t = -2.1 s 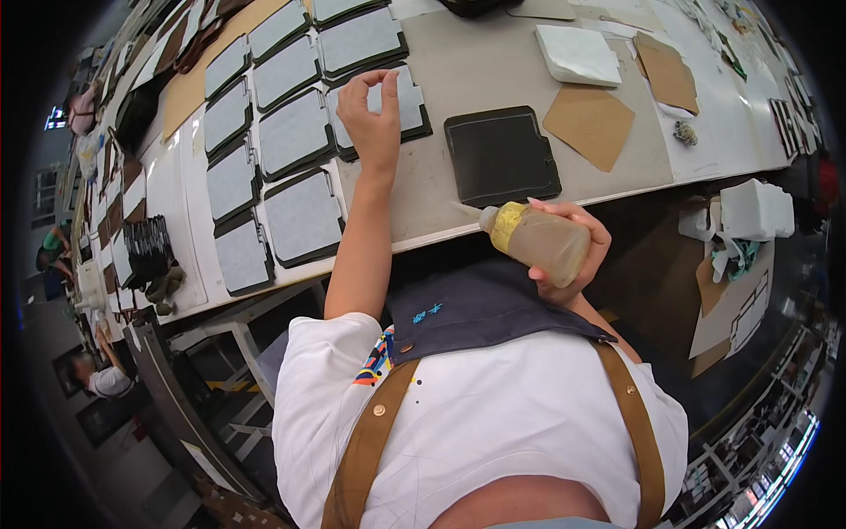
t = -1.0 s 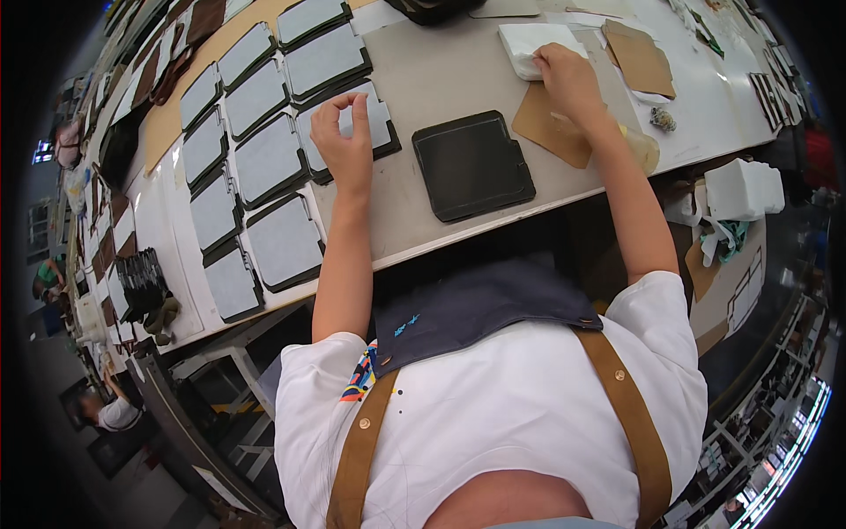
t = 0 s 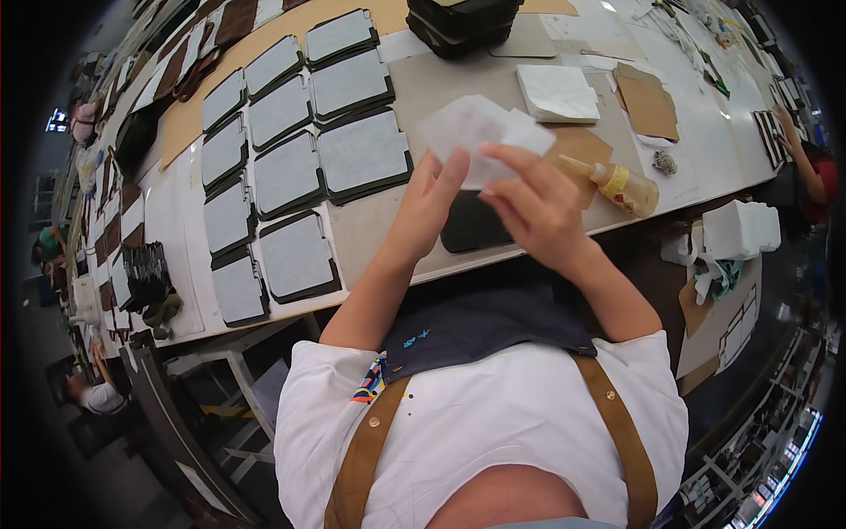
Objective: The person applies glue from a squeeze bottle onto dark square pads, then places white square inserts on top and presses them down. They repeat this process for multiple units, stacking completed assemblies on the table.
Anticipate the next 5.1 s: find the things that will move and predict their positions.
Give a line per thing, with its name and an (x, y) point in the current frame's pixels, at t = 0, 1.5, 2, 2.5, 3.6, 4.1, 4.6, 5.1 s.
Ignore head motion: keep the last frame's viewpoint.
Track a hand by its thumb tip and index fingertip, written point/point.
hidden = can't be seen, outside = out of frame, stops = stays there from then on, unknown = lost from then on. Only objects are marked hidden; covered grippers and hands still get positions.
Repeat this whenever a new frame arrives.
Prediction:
white square insert: (484, 138) (478, 200) stops
left hand: (456, 146)/(472, 120) (453, 210)/(448, 189) (455, 211)/(447, 191) (453, 211)/(445, 190) (449, 211)/(444, 190) (453, 211)/(443, 186) (457, 216)/(455, 180) (451, 216)/(445, 180)
right hand: (488, 199)/(500, 188) (507, 187)/(520, 185) (512, 186)/(520, 175) (513, 185)/(512, 172) (512, 186)/(513, 173) (509, 192)/(512, 173) (499, 202)/(495, 173) (521, 193)/(515, 162)

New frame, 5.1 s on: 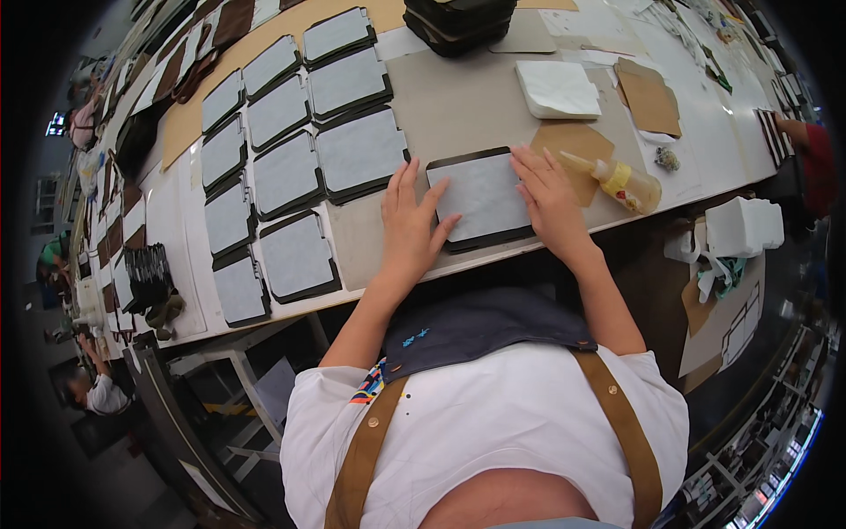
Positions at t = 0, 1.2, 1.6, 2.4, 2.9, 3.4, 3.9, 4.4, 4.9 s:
dark square pad: (481, 200) (481, 200) (481, 200) (481, 200) (481, 200) (477, 201) (476, 204) (473, 206) (422, 167)
white square insert: (481, 197) (477, 199) (477, 199) (477, 199) (477, 199) (474, 201) (472, 205) (470, 208) (421, 166)
left hand: (450, 215)/(444, 178) (436, 237)/(438, 210) (454, 257)/(454, 222) (418, 229)/(424, 218) (418, 223)/(419, 207) (442, 194)/(432, 193) (442, 194)/(431, 193) (442, 196)/(434, 193) (380, 162)/(376, 162)
right hand: (521, 190)/(514, 160) (448, 303)/(445, 238) (518, 265)/(533, 213) (475, 169)/(465, 153) (465, 168)/(463, 160) (468, 172)/(457, 160) (475, 184)/(459, 165) (466, 182)/(465, 175) (499, 158)/(501, 147)

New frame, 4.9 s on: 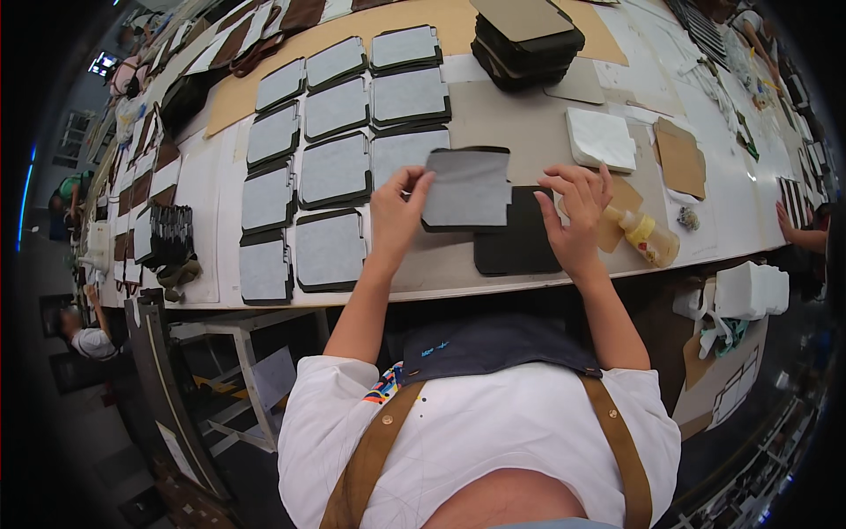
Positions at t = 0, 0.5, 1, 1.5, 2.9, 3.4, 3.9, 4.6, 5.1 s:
glue squeeze bottle with yellow label: (648, 237) (644, 229) (648, 237) (644, 226) (613, 231) (613, 233) (604, 233) (548, 229) (552, 196)
dark square pad: (467, 190) (418, 163) stops
white square insert: (467, 189) (418, 160) stops
left hand: (429, 178)/(424, 177) (399, 155)/(382, 132) (435, 180)/(418, 142) (173, 456)/(293, 494) outside (275, 149)/(298, 196) (365, 143)/(384, 160) (388, 157)/(401, 168) (393, 156)/(404, 168)
right hand: (541, 194)/(545, 185) (650, 215)/(662, 204) (659, 241)/(672, 224) (649, 234)/(673, 212) (616, 235)/(649, 215) (611, 238)/(647, 219) (596, 240)/(634, 219) (541, 240)/(578, 208) (556, 211)/(582, 164)

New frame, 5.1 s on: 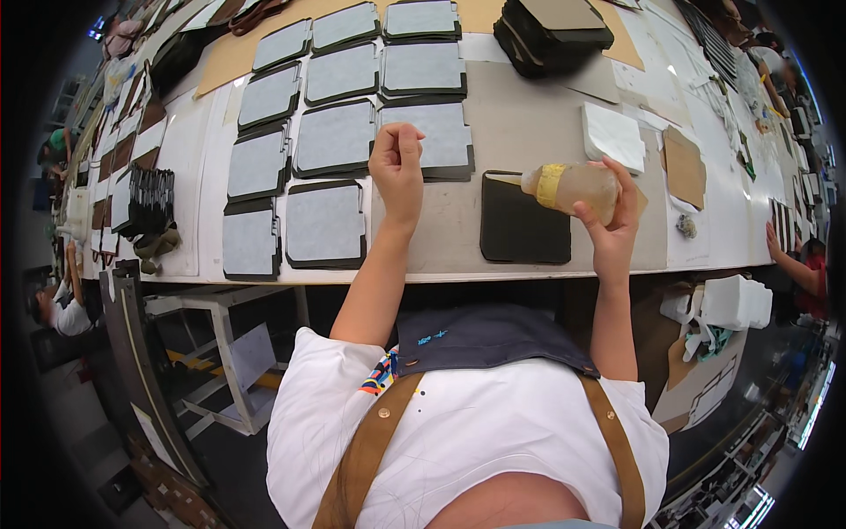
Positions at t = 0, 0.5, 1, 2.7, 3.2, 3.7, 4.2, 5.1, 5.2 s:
glue squeeze bottle with yellow label: (574, 189) (557, 176) (554, 219) (683, 207) (686, 222) (689, 228) (678, 249) (638, 333) (632, 335)
right hand: (572, 204)/(603, 161) (569, 196)/(589, 146) (568, 232)/(580, 174) (642, 221)/(660, 173) (646, 238)/(665, 184) (644, 245)/(658, 188) (650, 264)/(660, 209) (592, 329)/(644, 309) (582, 330)/(639, 310)

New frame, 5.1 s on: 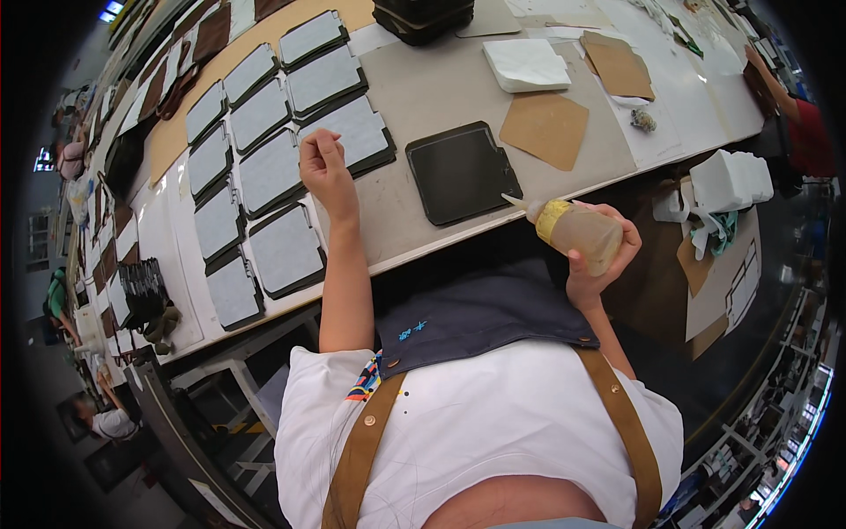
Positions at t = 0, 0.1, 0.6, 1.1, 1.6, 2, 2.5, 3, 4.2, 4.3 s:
glue squeeze bottle with yellow label: (575, 231) (568, 235) (509, 248) (620, 156) (604, 145) stops
white square insert: (526, 63) (526, 63) (526, 63) (526, 63) (526, 63) (520, 64) (521, 64) (520, 64) (489, 100) (488, 105)
left hand: (321, 131)/(336, 139) (323, 130)/(338, 138) (329, 131)/(344, 141) (329, 130)/(345, 140) (340, 132)/(353, 144) (345, 136)/(357, 145) (345, 137)/(357, 148) (351, 135)/(362, 144) (446, 80)/(477, 79) (447, 88)/(476, 85)
right hand: (566, 256)/(620, 217) (555, 261)/(614, 219) (496, 282)/(554, 224) (651, 169)/(640, 153) (533, 91)/(532, 80) (522, 78)/(527, 77) (528, 64)/(531, 68) (524, 70)/(539, 76) (485, 155)/(474, 141) (482, 158)/(471, 142)

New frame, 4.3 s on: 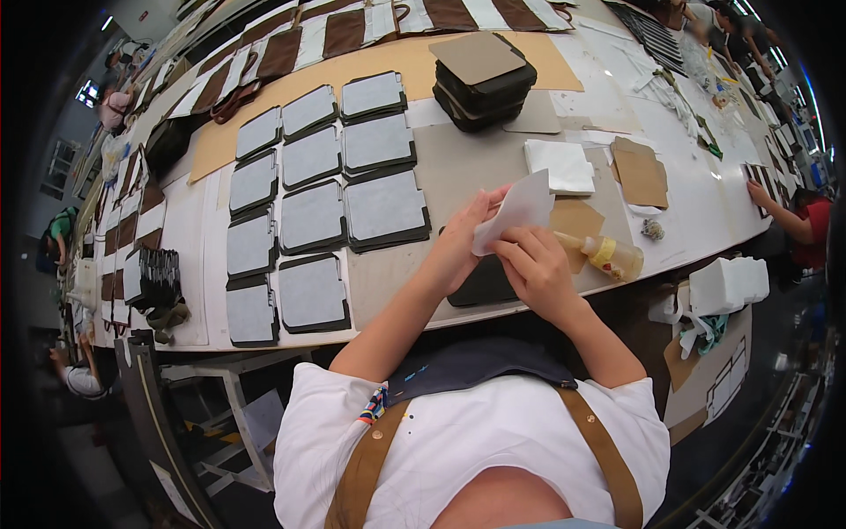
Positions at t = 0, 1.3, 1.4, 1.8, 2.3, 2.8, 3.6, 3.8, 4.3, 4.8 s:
white square insert: (520, 212) (500, 253) (497, 259) (483, 259) stops
left hand: (488, 191)/(512, 187) (468, 264)/(448, 216) (468, 273)/(464, 235) (458, 271)/(455, 249) (458, 273)/(452, 252) (457, 274)/(451, 254) (449, 268)/(446, 251) (457, 275)/(448, 252) (445, 272)/(444, 246) (444, 276)/(455, 258)
right hand: (505, 256)/(499, 241) (531, 243)/(531, 243) (527, 245)/(529, 245) (511, 248)/(518, 243) (511, 249)/(517, 237) (514, 249)/(511, 239) (511, 256)/(512, 238) (508, 260)/(512, 237) (515, 256)/(520, 230) (517, 263)/(512, 237)

